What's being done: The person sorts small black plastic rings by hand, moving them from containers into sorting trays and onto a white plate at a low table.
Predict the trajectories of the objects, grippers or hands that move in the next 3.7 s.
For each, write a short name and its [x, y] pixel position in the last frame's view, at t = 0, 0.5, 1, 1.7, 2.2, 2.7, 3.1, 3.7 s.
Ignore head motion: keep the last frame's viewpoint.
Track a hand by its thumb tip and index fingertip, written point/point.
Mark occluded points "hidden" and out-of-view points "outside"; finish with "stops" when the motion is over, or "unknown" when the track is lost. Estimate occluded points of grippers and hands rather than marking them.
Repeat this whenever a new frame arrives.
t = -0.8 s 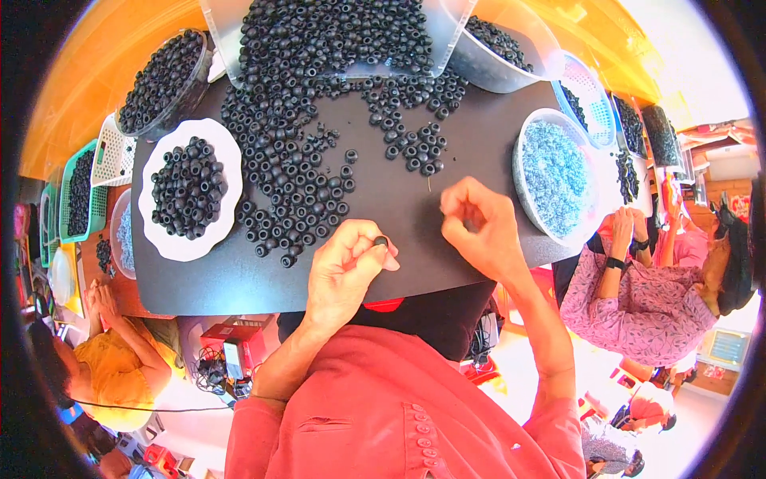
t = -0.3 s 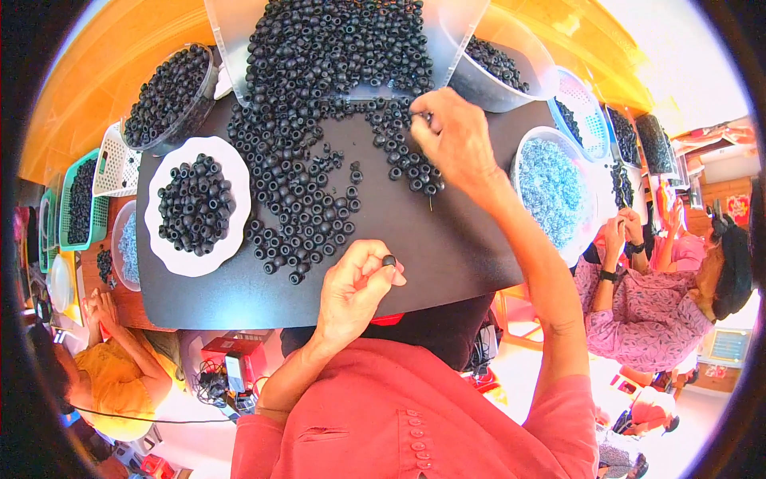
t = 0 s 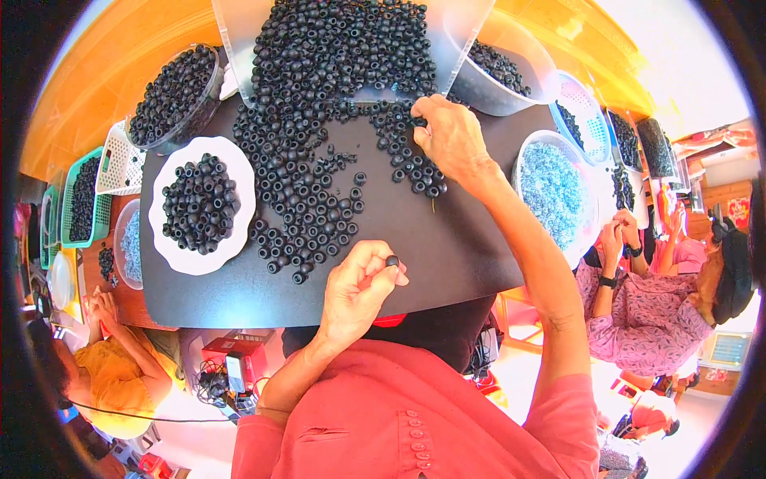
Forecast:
small black plastic ring: [393, 261] [393, 253] [393, 239] [393, 220] hidden hidden hidden hidden
small black plastic ring: [419, 121] [421, 148] [403, 196] hidden hidden hidden hidden hidden
cluster of black plastic rings: [407, 153] [407, 153] [407, 153] [407, 153] [407, 153] [412, 161] [401, 131] [415, 130]
left hand: [393, 271]/[391, 259] [394, 264]/[391, 251] [382, 207]/[391, 177] [389, 229]/[394, 207] [353, 189]/[357, 169] [396, 291]/[400, 284] [399, 286]/[405, 278] [372, 267]/[378, 264]
right hand: [422, 128]/[419, 113] [421, 158]/[421, 146] [412, 200]/[409, 187] [416, 205]/[417, 198] [438, 181]/[438, 172] [406, 206]/[419, 154] [403, 155]/[415, 118] [368, 187]/[359, 177]

